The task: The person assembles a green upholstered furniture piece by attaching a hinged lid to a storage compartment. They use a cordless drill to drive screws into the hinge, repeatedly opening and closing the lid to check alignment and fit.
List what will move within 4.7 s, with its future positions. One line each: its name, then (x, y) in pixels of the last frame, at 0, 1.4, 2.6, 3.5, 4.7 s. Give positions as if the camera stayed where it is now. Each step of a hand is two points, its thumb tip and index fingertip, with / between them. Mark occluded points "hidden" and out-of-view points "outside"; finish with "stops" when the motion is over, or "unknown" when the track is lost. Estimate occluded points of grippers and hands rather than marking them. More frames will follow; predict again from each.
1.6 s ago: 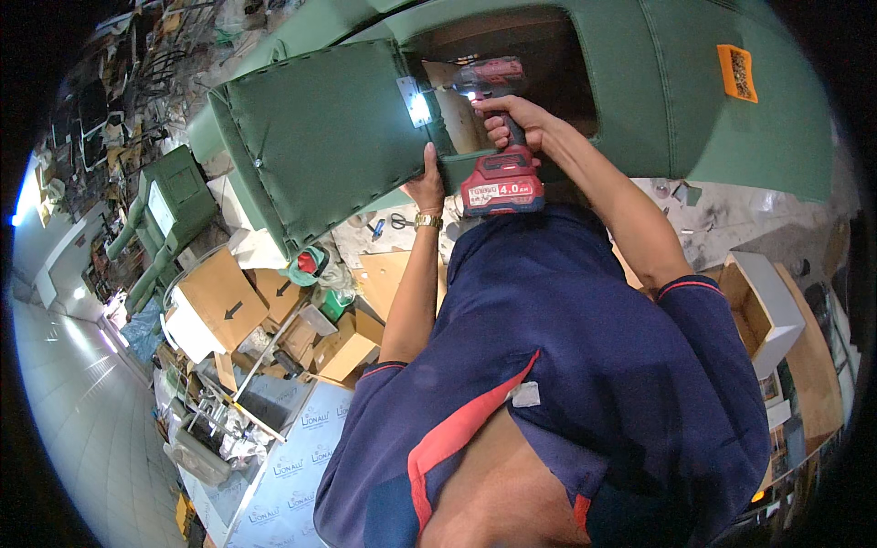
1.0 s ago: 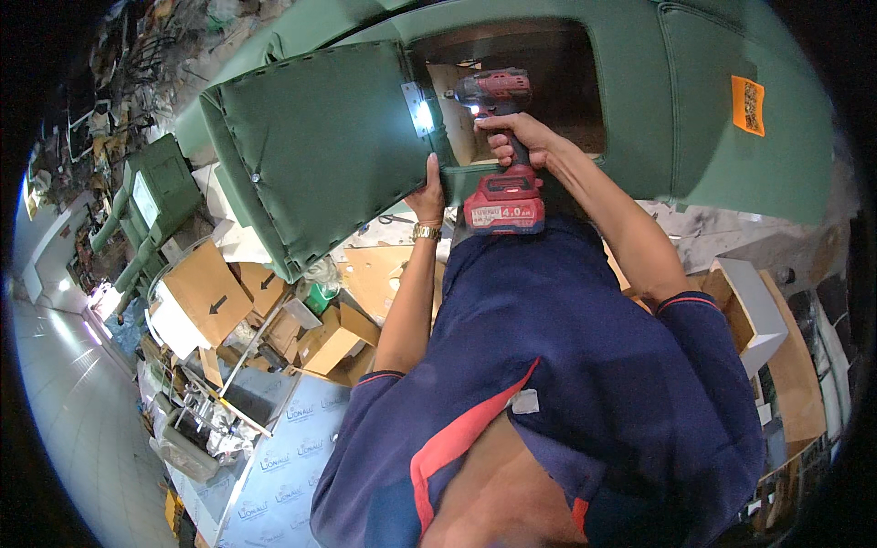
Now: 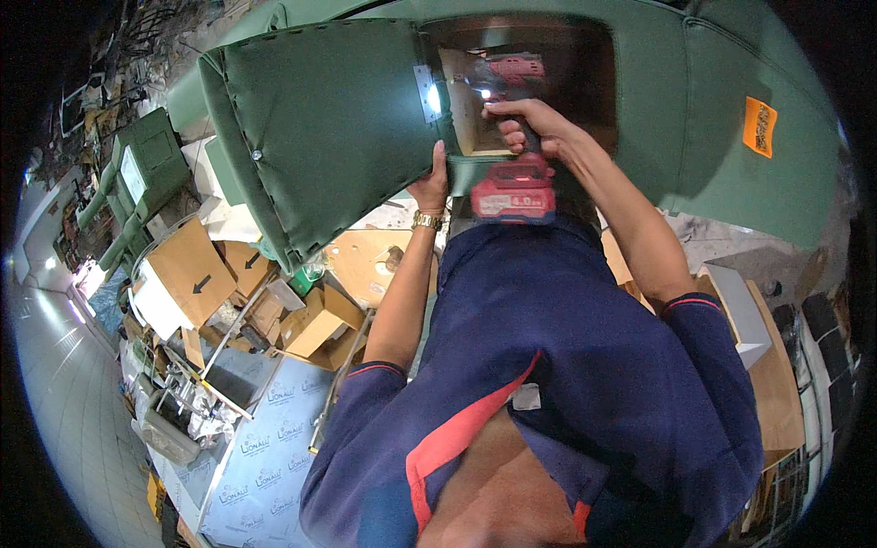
red cordless drill: (518, 140) (517, 141) (519, 144) (524, 138) (607, 143)
left hand: (442, 146)/(431, 144) (461, 115)/(455, 110) (488, 58)/(493, 74) (491, 63)/(494, 77) (451, 159)/(445, 152)
right hand: (487, 105)/(486, 114) (495, 97)/(485, 106) (499, 101)/(492, 111) (502, 110)/(500, 116) (596, 93)/(574, 88)

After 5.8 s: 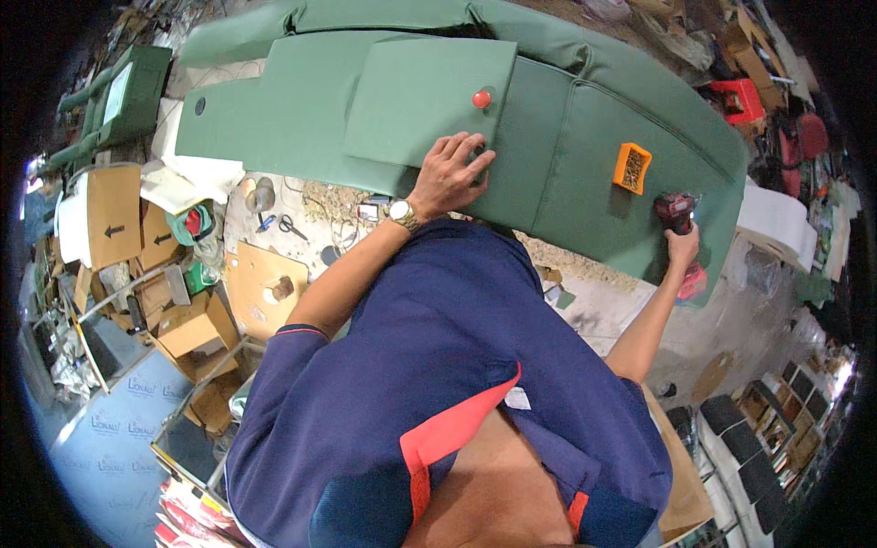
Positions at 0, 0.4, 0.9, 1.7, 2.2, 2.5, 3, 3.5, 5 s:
left hand: (482, 173)/(494, 153) (492, 186)/(497, 158) (463, 152)/(446, 124) (485, 145)/(464, 113) (503, 148)/(482, 108) (497, 124)/(465, 89) (457, 164)/(424, 144) (452, 336)/(448, 336) (518, 358)/(523, 363)
right hand: (668, 230)/(690, 220) (681, 226)/(691, 223) (498, 117)/(513, 95) (511, 85)/(512, 64) (514, 81)/(498, 66) (500, 74)/(488, 59) (473, 71)/(457, 61) (436, 143)/(424, 128) (463, 328)/(449, 326)

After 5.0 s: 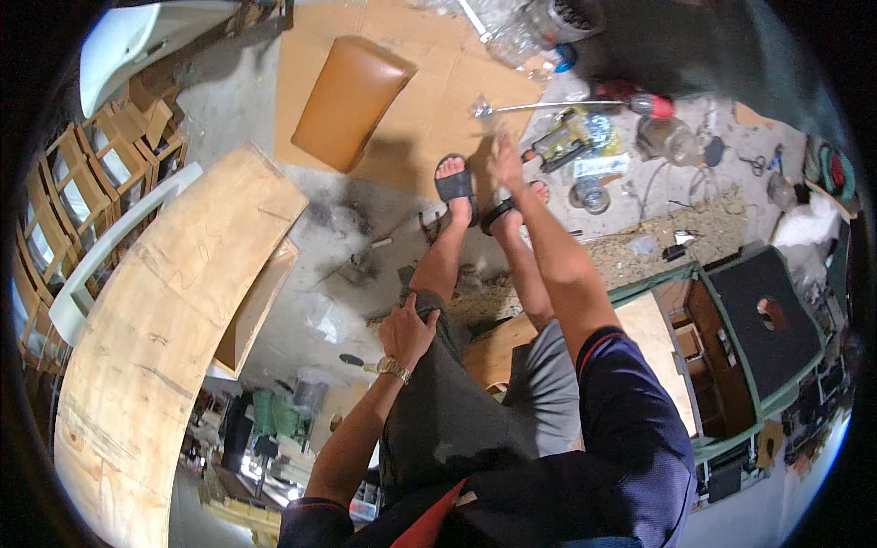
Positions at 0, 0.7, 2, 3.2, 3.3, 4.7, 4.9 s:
small metal latch: (481, 108) hidden hidden (596, 500) (598, 498) (594, 482) (591, 487)
left hand: (437, 312)/(409, 293) (455, 251)/(465, 236) (510, 334)/(508, 318) (621, 483)/(626, 472) (622, 481)/(628, 472) (619, 468)/(621, 471) (625, 470)/(627, 472)
right hand: (486, 156)/(502, 131) (499, 358)/(501, 340) (490, 341)/(499, 334) (597, 484)/(601, 478) (596, 484)/(600, 477) (592, 472)/(590, 462) (594, 472)/(589, 467)

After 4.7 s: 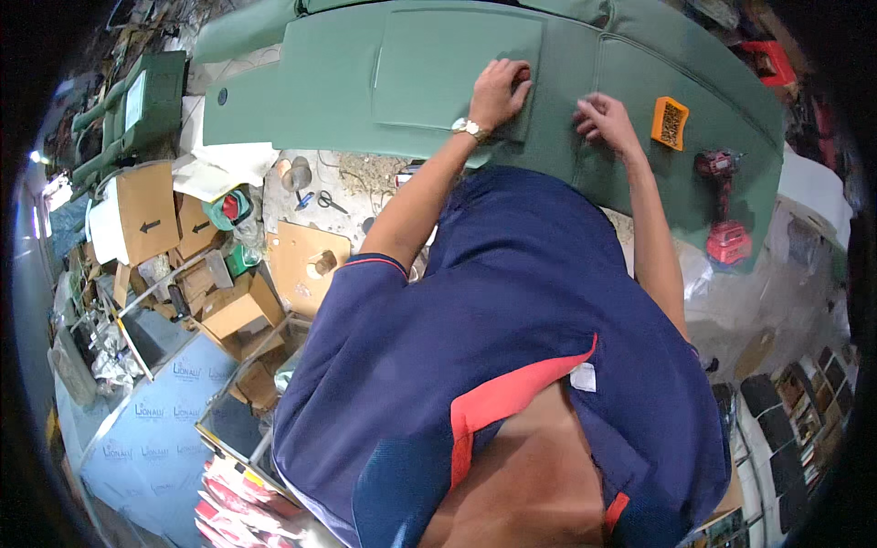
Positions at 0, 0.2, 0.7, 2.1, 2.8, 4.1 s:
green upholstered lid with red knob: (456, 71) (456, 72) (455, 77) (452, 70) (455, 68) (482, 68)
small metal latch: (581, 110) (599, 69) (597, 60) (596, 70) (604, 61) (639, 128)
left hand: (531, 84)/(528, 69) (519, 79)/(517, 57) (443, 121)/(426, 87) (555, 55)/(545, 24) (512, 120)/(499, 130) (405, 118)/(393, 87)
right hand: (580, 105)/(578, 107) (583, 72)/(591, 68) (588, 65)/(598, 59) (595, 83)/(605, 77) (594, 62)/(601, 55) (536, 56)/(556, 59)

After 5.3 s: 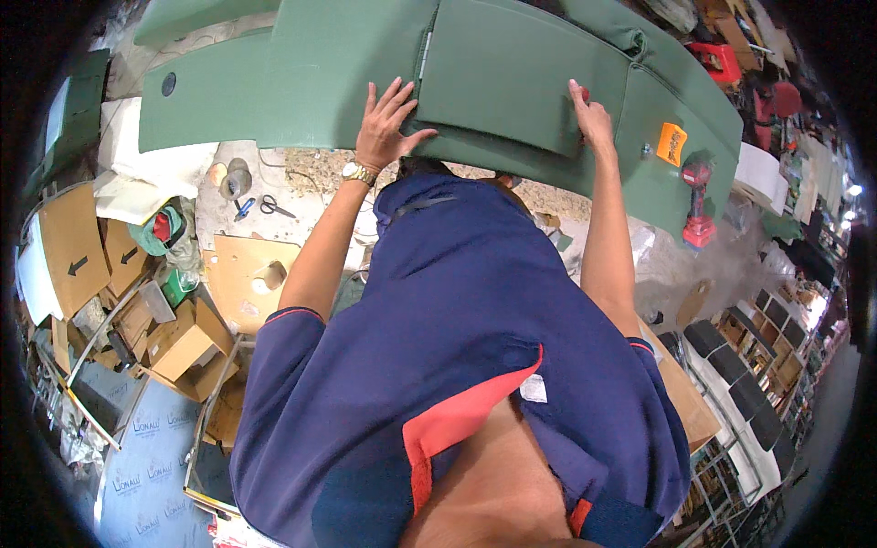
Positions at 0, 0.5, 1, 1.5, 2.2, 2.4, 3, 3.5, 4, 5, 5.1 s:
green upholstered lid with red knob: (504, 75) (509, 73) (506, 74) (508, 77) (506, 78) (504, 77) (506, 76) (517, 69) (356, 28) (358, 42) (358, 42)
left hand: (431, 128)/(416, 98) (424, 123)/(414, 100) (420, 84)/(410, 68) (425, 59)/(419, 42) (373, 56)/(397, 49) (376, 56)/(398, 50) (379, 55)/(399, 52) (453, 106)/(426, 52) (322, 76)/(313, 92) (482, 155)/(471, 141) (501, 144)/(492, 129)
right hand: (569, 85)/(585, 109) (558, 92)/(583, 118) (554, 94)/(582, 115) (563, 109)/(579, 133) (568, 122)/(588, 142) (567, 123)/(583, 142) (568, 118)/(580, 140) (600, 101)/(594, 121) (524, 119)/(515, 107) (675, 183)/(692, 178) (676, 182)/(693, 177)

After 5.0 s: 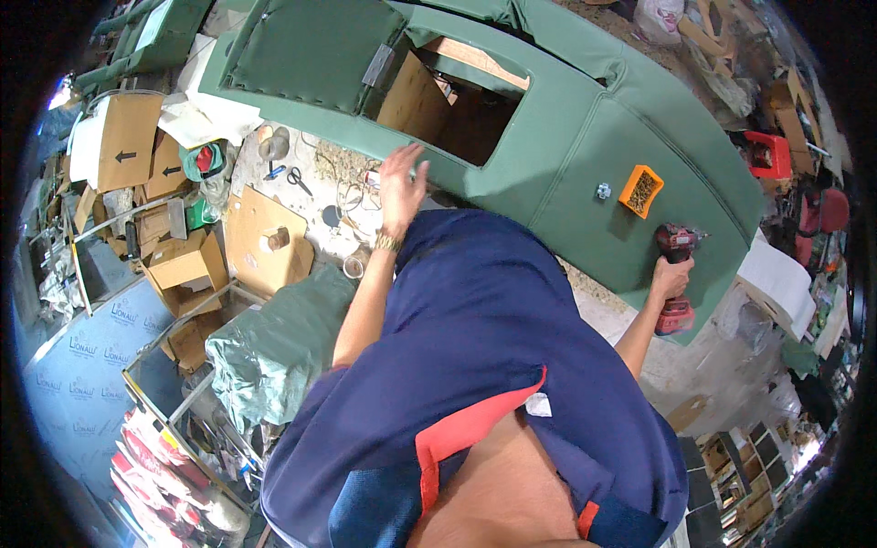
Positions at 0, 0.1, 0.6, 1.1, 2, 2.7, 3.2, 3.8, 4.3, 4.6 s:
red cordless drill: (674, 277) (675, 278) (650, 282) (513, 132) (494, 124) (616, 244) (670, 282) (652, 256) stops
left hand: (422, 164)/(416, 150) (447, 160)/(443, 144) (453, 161)/(439, 154) (444, 129)/(452, 121) (426, 155)/(420, 148) (437, 158)/(434, 155) (452, 167)/(449, 156) (461, 168)/(448, 162) (462, 166)/(452, 161) (436, 149)/(425, 146)
right hand: (666, 259)/(689, 257) (668, 257)/(690, 257) (658, 256)/(667, 260) (515, 113)/(521, 116) (523, 91)/(503, 91) (642, 218)/(642, 209) (669, 264)/(686, 271) (524, 174)/(532, 158) (472, 171)/(480, 172) (447, 163)/(457, 157)

